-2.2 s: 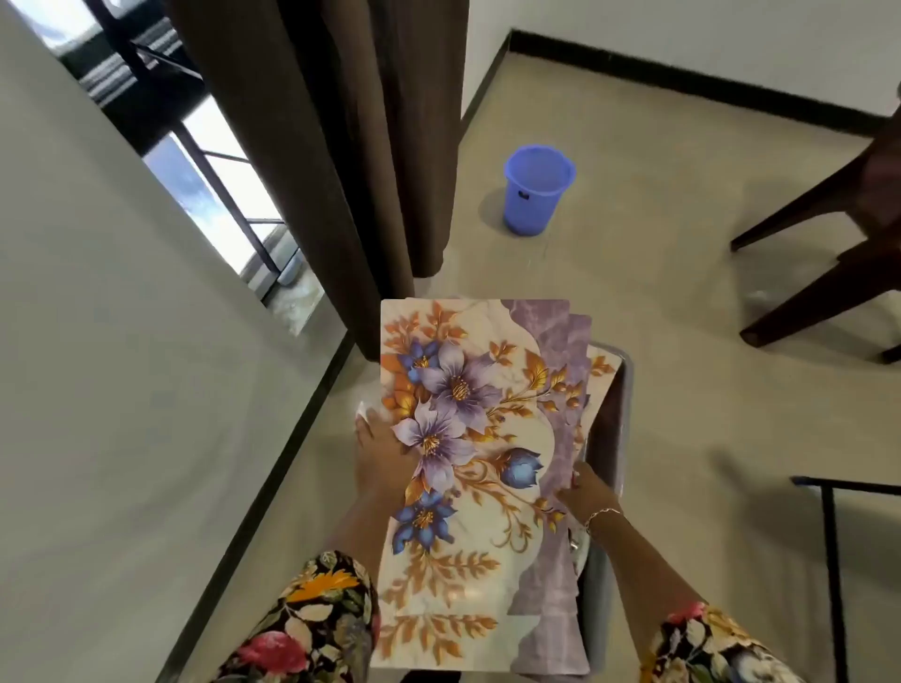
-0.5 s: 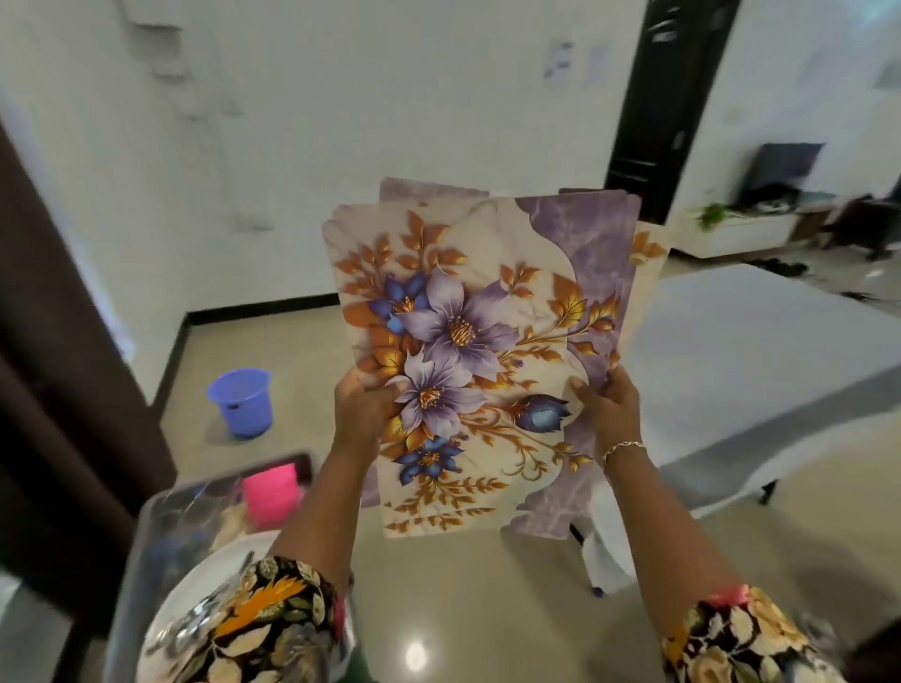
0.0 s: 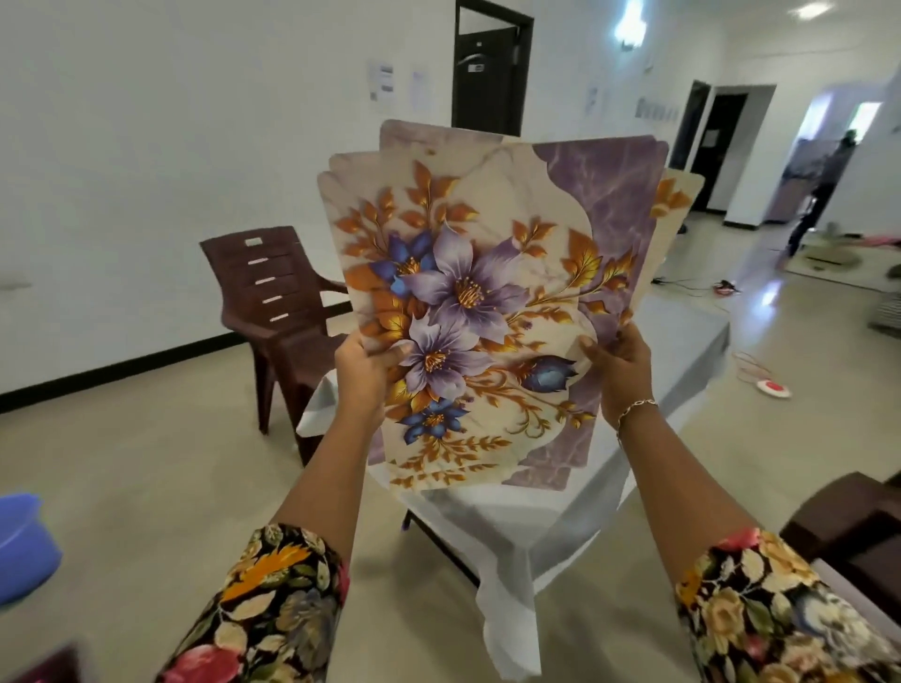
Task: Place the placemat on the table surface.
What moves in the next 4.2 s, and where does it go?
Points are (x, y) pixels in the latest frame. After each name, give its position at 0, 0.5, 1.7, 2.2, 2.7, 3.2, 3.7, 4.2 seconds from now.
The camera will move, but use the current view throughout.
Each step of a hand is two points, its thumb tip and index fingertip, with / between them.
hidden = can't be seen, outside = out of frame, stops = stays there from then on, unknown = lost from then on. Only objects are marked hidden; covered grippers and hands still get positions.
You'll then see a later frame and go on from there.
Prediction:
floral placemat: (490, 321) (507, 369) (523, 427) (505, 457) (497, 451) (513, 444) (581, 405) (615, 377)
left hand: (411, 352)/(401, 332) (432, 380)/(419, 367) (512, 455)/(488, 435) (488, 472)/(476, 474) (480, 484)/(469, 478) (509, 461)/(480, 460) (556, 399)/(544, 395) (591, 350)/(580, 348)
right hand: (575, 341)/(588, 320) (547, 378)/(551, 365) (591, 422)/(589, 418) (610, 434)/(605, 441) (598, 425)/(598, 428) (619, 409)/(620, 406) (689, 385)/(686, 380) (701, 340)/(699, 341)

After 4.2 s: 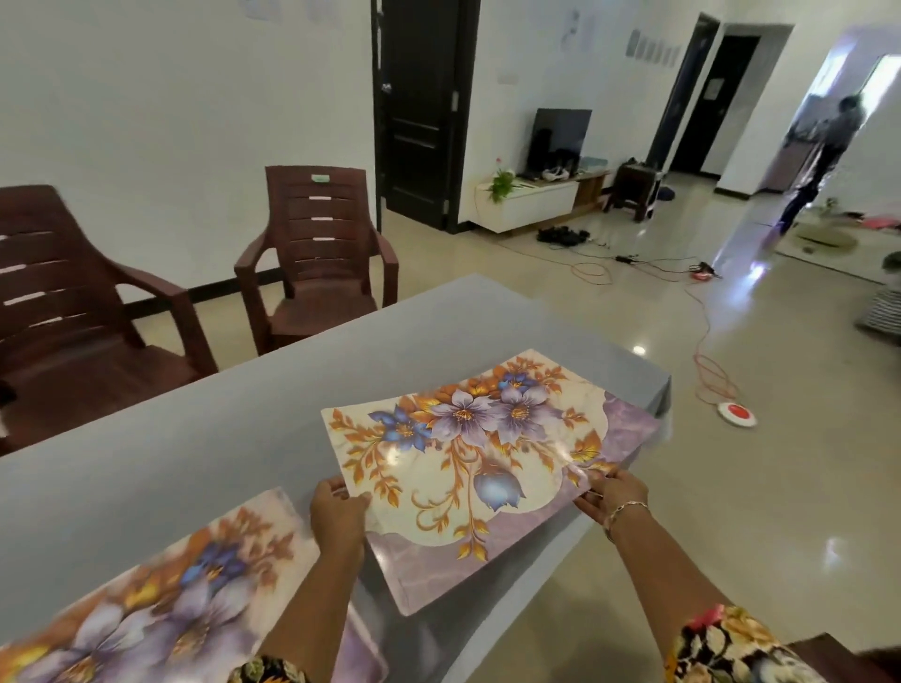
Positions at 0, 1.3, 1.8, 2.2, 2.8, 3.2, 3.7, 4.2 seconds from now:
floral placemat: (486, 462) (493, 440) (495, 439) (494, 440) (502, 430) (496, 419) stops
floral placemat: (176, 613) (176, 613) (176, 613) (176, 613) (176, 613) (176, 613) (176, 613) outside
left hand: (364, 495)/(350, 483) (580, 458)/(489, 438) (581, 458)/(488, 438) (578, 460)/(486, 442) (572, 463)/(489, 449) (479, 483)/(417, 516) (287, 660)/outside (271, 679)/(216, 670)
right hand: (581, 475)/(584, 468) (592, 414)/(579, 398) (615, 411)/(582, 398) (614, 413)/(582, 398) (587, 426)/(581, 400) (520, 454)/(518, 445) (352, 550)/(333, 555) (333, 575)/(327, 593)

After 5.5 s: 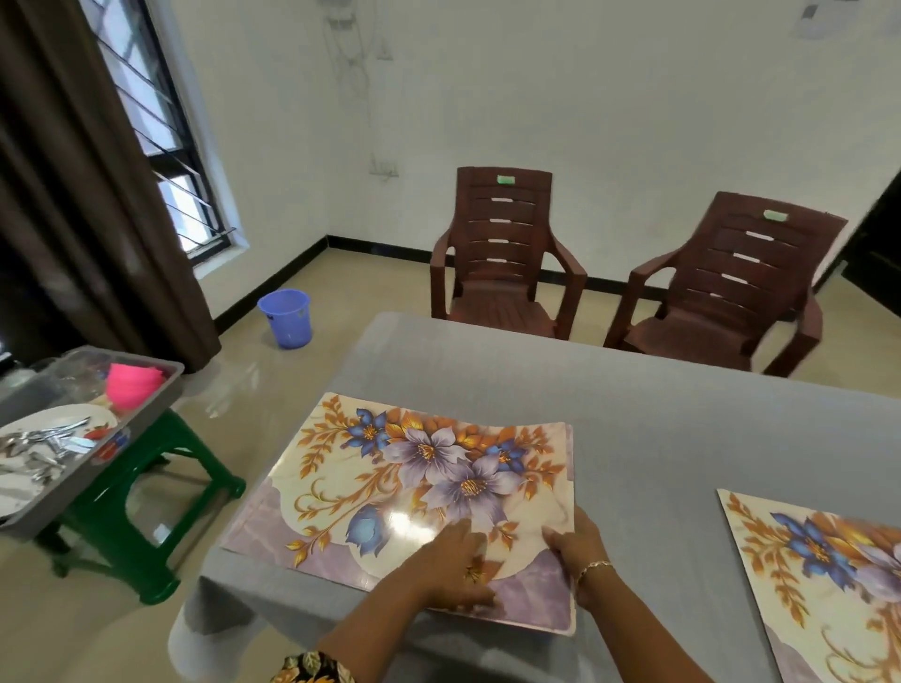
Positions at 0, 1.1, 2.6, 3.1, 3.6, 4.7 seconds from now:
floral placemat: (422, 500) (461, 488) (465, 507) (469, 506) (469, 503) outside
left hand: (500, 591)/(484, 533) (363, 512)/(357, 492) (328, 572)/(315, 572) (310, 586)/(298, 558) (360, 529)/(342, 540) outside
right hand: (539, 519)/(543, 510) (571, 493)/(567, 488) (584, 522)/(590, 514) (574, 522)/(584, 529) (584, 539)/(587, 534) (155, 477)/(172, 446)

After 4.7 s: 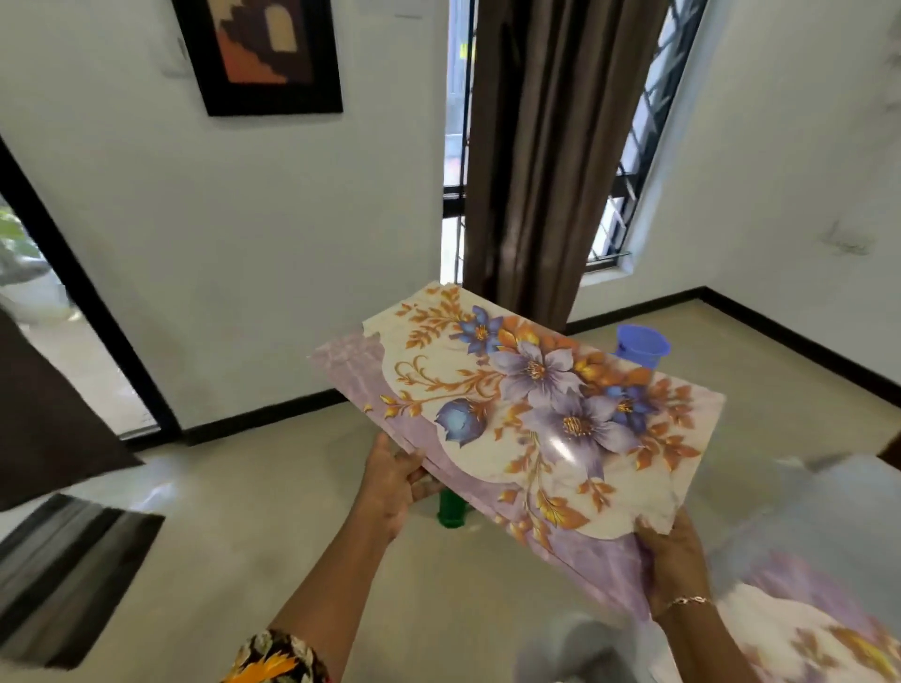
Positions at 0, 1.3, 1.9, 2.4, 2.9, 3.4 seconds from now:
floral placemat: (524, 430) (772, 297) outside outside outside outside
left hand: (427, 445)/(414, 414) (701, 316)/(710, 306) outside outside outside outside
right hand: (623, 521)/(633, 492) (802, 363)/(837, 397) outside outside outside outside

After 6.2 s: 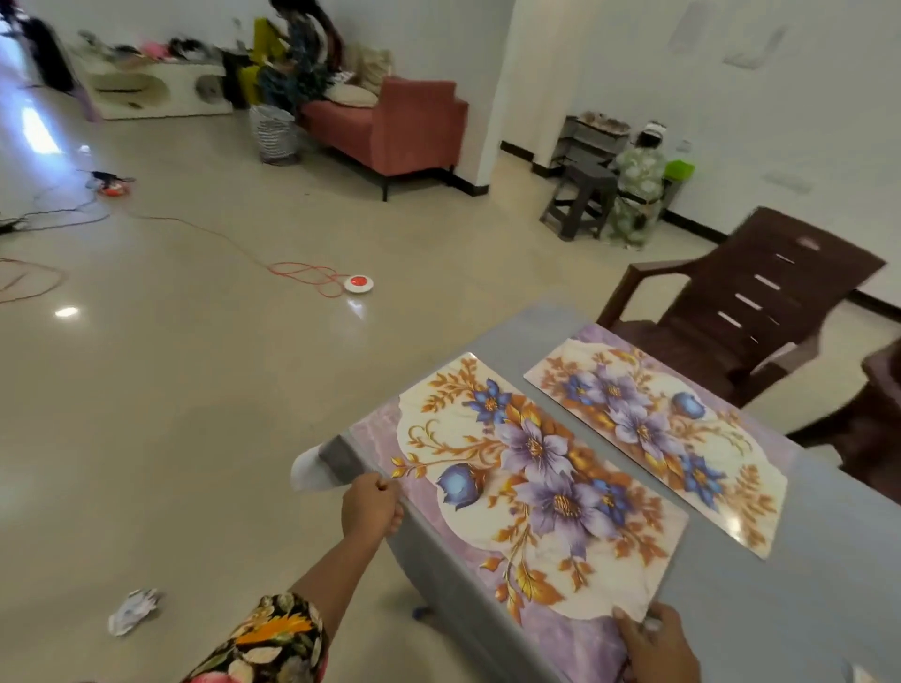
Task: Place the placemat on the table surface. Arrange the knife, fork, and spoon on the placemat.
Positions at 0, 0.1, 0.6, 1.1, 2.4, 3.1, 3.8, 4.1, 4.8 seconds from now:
floral placemat: hidden (510, 500) (527, 488) hidden hidden hidden hidden hidden hidden

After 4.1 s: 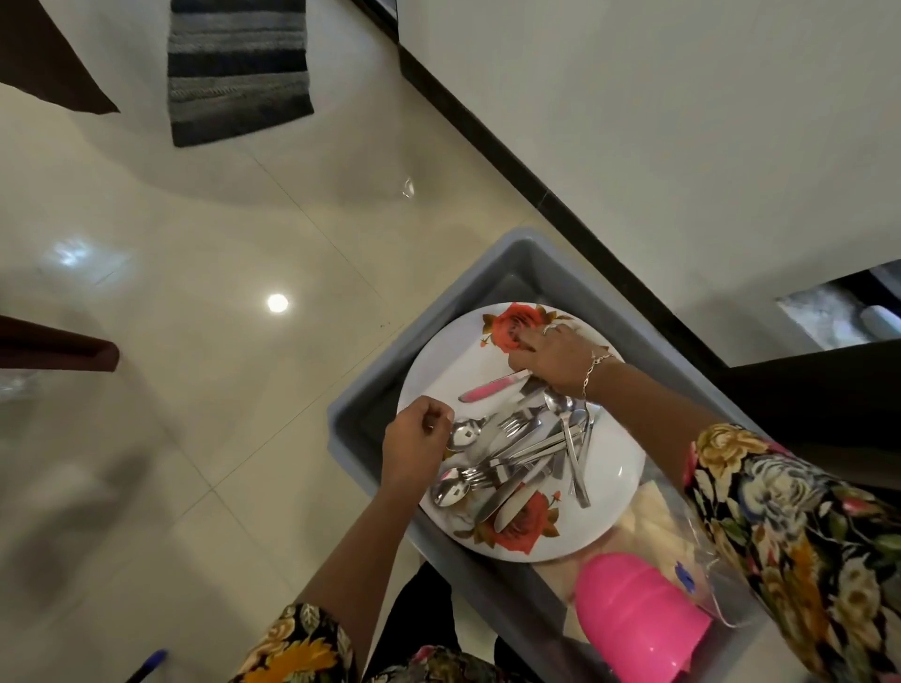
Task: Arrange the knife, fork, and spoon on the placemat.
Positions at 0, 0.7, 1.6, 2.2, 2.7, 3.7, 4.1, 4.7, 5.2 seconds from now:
bunch of steel table knives: (510, 496) (510, 496) (524, 483) (517, 481) (520, 465) (509, 653) outside outside outside
steel table knife: (496, 386) (510, 378) (684, 499) (613, 497) (598, 483) outside hidden hidden hidden
left hand: (443, 415)/(452, 418) (488, 456)/(490, 457) (501, 493)/(489, 485) (502, 498)/(508, 509) (502, 491)/(508, 495) outside outside outside unknown
right hand: (525, 380)/(511, 363) (555, 380)/(519, 354) (621, 487)/(622, 514) (540, 513)/(562, 517) (531, 488)/(551, 499) (498, 680)/(524, 648) outside outside unknown

